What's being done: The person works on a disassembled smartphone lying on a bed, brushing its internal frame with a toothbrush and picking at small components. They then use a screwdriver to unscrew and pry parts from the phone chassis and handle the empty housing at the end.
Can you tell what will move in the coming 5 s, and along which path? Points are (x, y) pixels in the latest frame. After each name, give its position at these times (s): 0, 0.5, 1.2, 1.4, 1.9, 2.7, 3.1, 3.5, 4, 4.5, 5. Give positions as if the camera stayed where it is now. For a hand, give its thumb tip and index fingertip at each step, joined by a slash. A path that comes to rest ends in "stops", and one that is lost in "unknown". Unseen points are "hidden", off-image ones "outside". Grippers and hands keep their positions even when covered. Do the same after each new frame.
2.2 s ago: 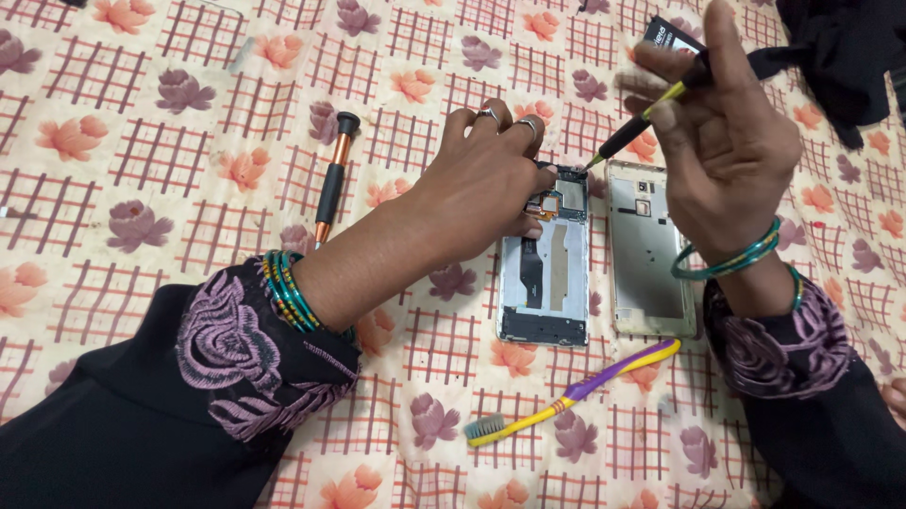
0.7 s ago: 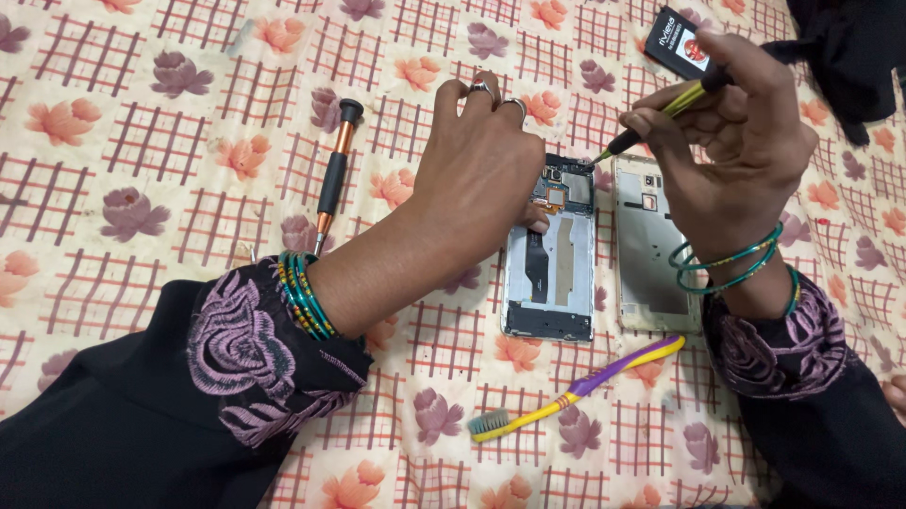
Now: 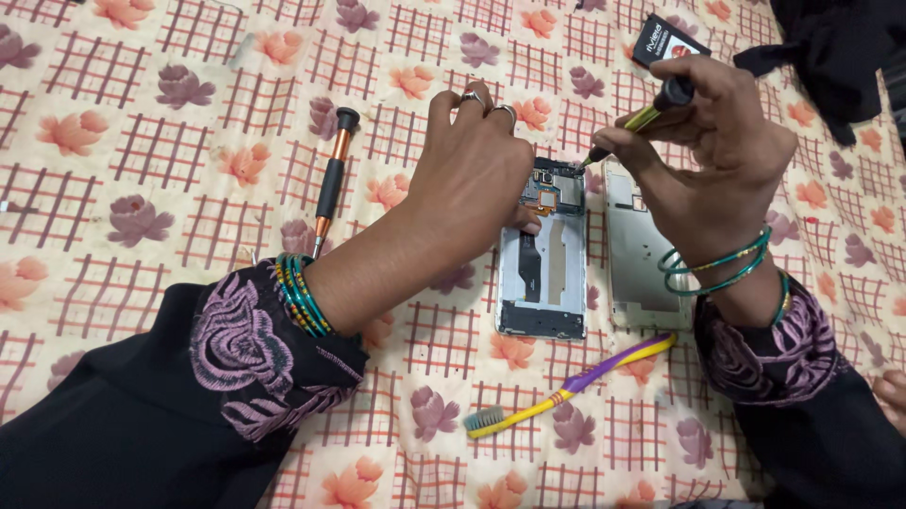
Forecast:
black and yellow screwdriver: (633, 124) (715, 199) (673, 236) (666, 238) (656, 215) (591, 150) (577, 154) (576, 158) (574, 160) (579, 166) (719, 101)
right hand: (605, 130)/(660, 65) (686, 235)/(678, 220) (652, 263)/(660, 239) (654, 264)/(653, 244) (648, 254)/(655, 231) (587, 165)/(589, 148) (576, 170)/(566, 153) (568, 174)/(562, 158) (573, 175)/(561, 156) (589, 177)/(562, 158) (709, 96)/(690, 78)

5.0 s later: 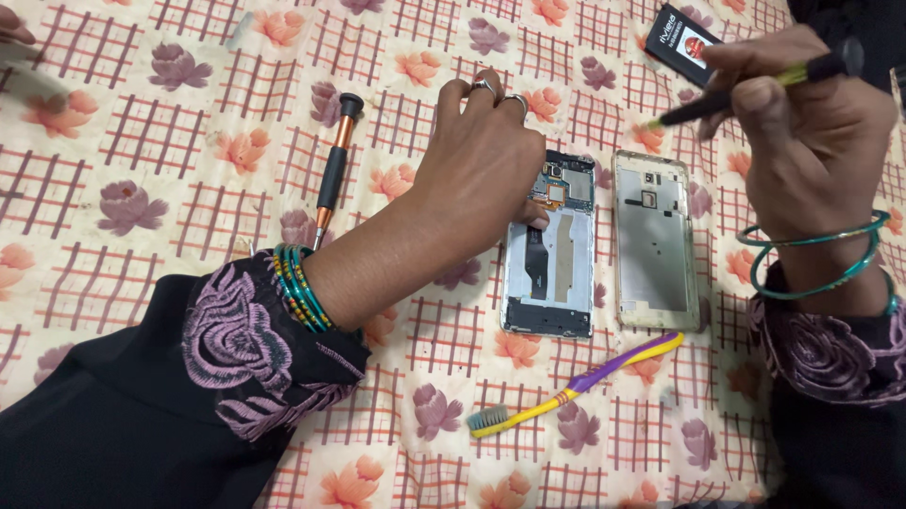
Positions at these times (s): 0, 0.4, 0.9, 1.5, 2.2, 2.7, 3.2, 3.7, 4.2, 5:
black and yellow screwdriver: (743, 93) (676, 102) (659, 109) (653, 113) (632, 92) (632, 79) (644, 87) (634, 86) (649, 94) (824, 40)
left hand: (534, 224)/(513, 166) (533, 225)/(512, 166) (532, 223)/(511, 164) (534, 225)/(509, 168) (533, 222)/(511, 168) (533, 218)/(509, 163) (531, 217)/(510, 160) (533, 217)/(512, 159) (535, 224)/(507, 144) (506, 224)/(515, 152)
right hand: (733, 87)/(713, 68) (693, 91)/(749, 33) (671, 105)/(719, 47) (654, 106)/(710, 49) (617, 88)/outside (640, 72)/outside (640, 79)/outside (626, 65)/(650, 15) (664, 95)/(687, 15) (785, 67)/(769, 13)

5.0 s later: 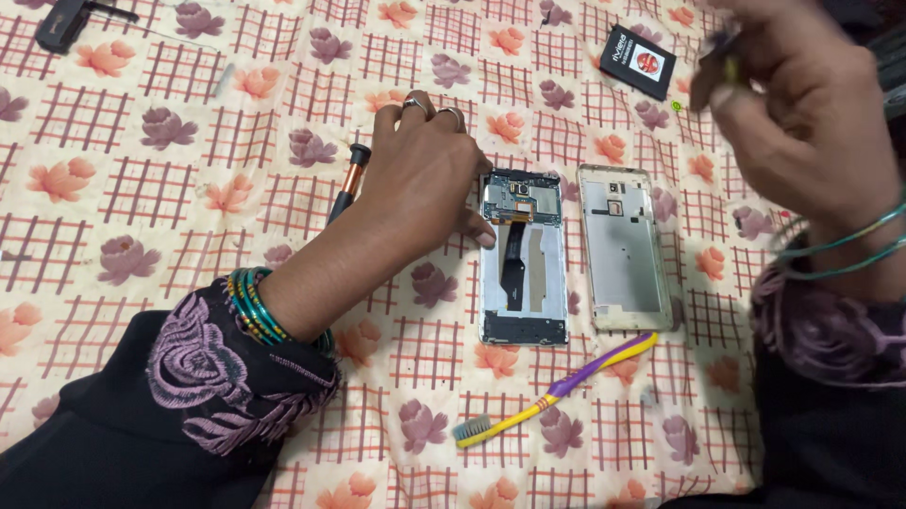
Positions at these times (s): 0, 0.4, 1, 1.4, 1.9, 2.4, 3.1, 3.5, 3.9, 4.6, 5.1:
black and yellow screwdriver: (731, 64) (658, 212) (627, 218) (626, 157) (644, 196) (618, 206) (506, 143) (484, 156) (488, 161) (492, 146) (503, 143)
left hand: (479, 243)/(481, 176) (479, 246)/(479, 172) (477, 243)/(479, 174) (476, 240)/(475, 154) (473, 243)/(483, 166) (478, 242)/(473, 153) (481, 243)/(440, 123) stops
right hand: (701, 89)/(681, 43) (642, 249)/(640, 230) (624, 254)/(632, 233) (601, 188)/(607, 171) (623, 229)/(617, 212) (605, 232)/(601, 214) (496, 169)/(503, 150) stops

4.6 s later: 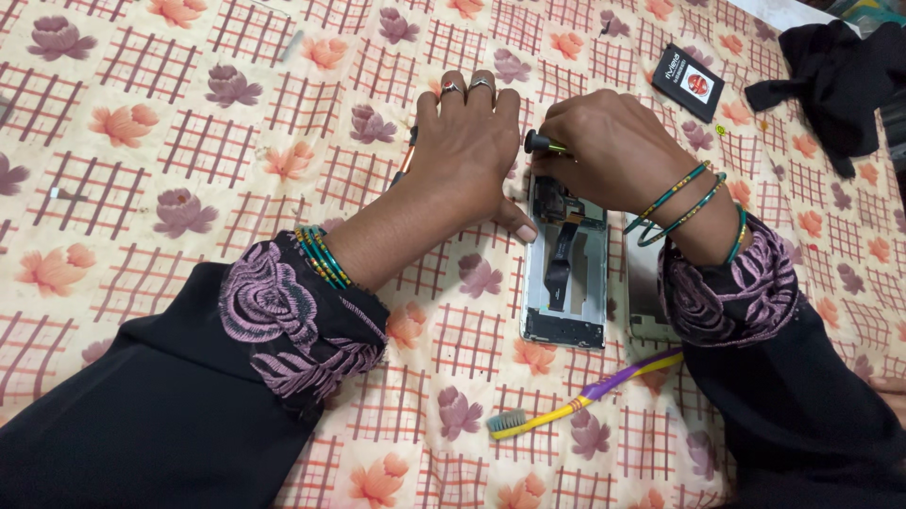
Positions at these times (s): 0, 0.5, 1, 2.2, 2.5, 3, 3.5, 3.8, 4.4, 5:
black and yellow screwdriver: (549, 146) (560, 144) (606, 145) (537, 146) (590, 119) (612, 141) (586, 157) (561, 180) (550, 189) (547, 188)
right hand: (542, 165)/(555, 155) (545, 169)/(555, 150) (578, 157)/(592, 147) (530, 170)/(555, 157) (560, 150)/(571, 145) (581, 170)/(575, 166) (566, 171)/(567, 158) (578, 177)/(547, 164) (569, 179)/(546, 161) (563, 178)/(545, 164)

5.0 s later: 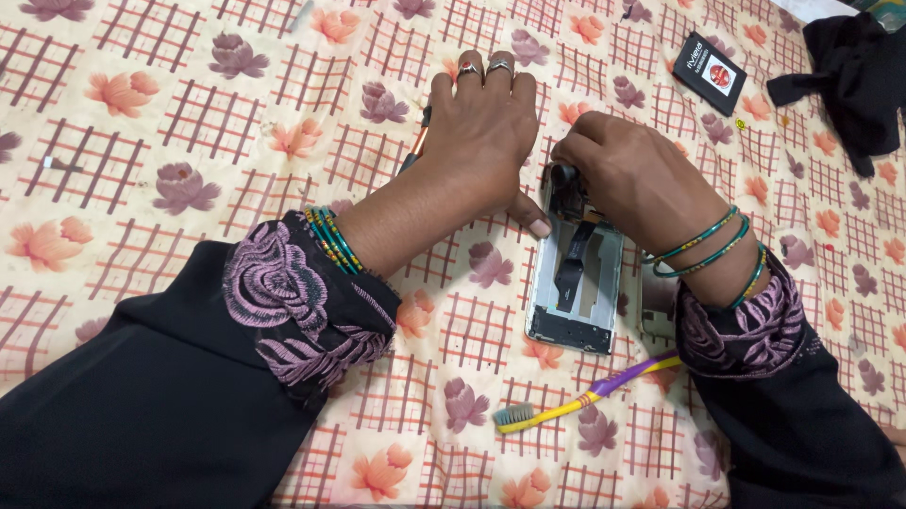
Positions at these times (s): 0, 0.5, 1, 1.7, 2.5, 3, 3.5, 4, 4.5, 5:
black and yellow screwdriver: (563, 177) (573, 168) (737, 115) (651, 93) (640, 100) (634, 101) (603, 113) (610, 101) (612, 109) (618, 96)
right hand: (580, 166)/(562, 151) (594, 164)/(560, 148) (708, 51)/(689, 92) (644, 113)/(690, 36) (632, 114)/(677, 45) (623, 120)/(665, 48) (586, 105)/(615, 36) (597, 93)/(635, 23) (614, 89)/(635, 33) (617, 82)/(616, 38)

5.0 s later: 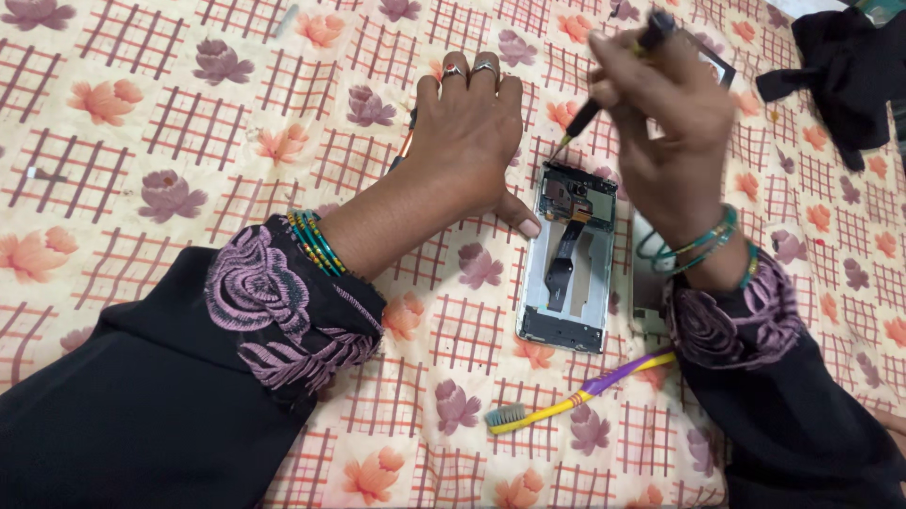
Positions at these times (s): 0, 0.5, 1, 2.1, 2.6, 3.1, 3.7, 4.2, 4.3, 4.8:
black and yellow screwdriver: (602, 96) (615, 89) (605, 96) (609, 100) (613, 99) (615, 98) (613, 108) (617, 107) (619, 105) (643, 97)
left hand: (525, 237)/(497, 102) (527, 239)/(497, 100) (527, 239)/(498, 99) (526, 238)/(498, 98) (524, 239)/(496, 99) (532, 252)/(552, 156) (528, 251)/(552, 128) (523, 253)/(537, 154) (525, 254)/(537, 148) (530, 251)/(540, 159)
right hand: (601, 82)/(598, 39) (616, 80)/(656, 18) (594, 97)/(633, 25) (601, 97)/(639, 32) (592, 99)/(635, 39) (596, 108)/(635, 30) (597, 132)/(621, 41) (601, 122)/(623, 25) (604, 120)/(615, 39) (622, 100)/(653, 21)

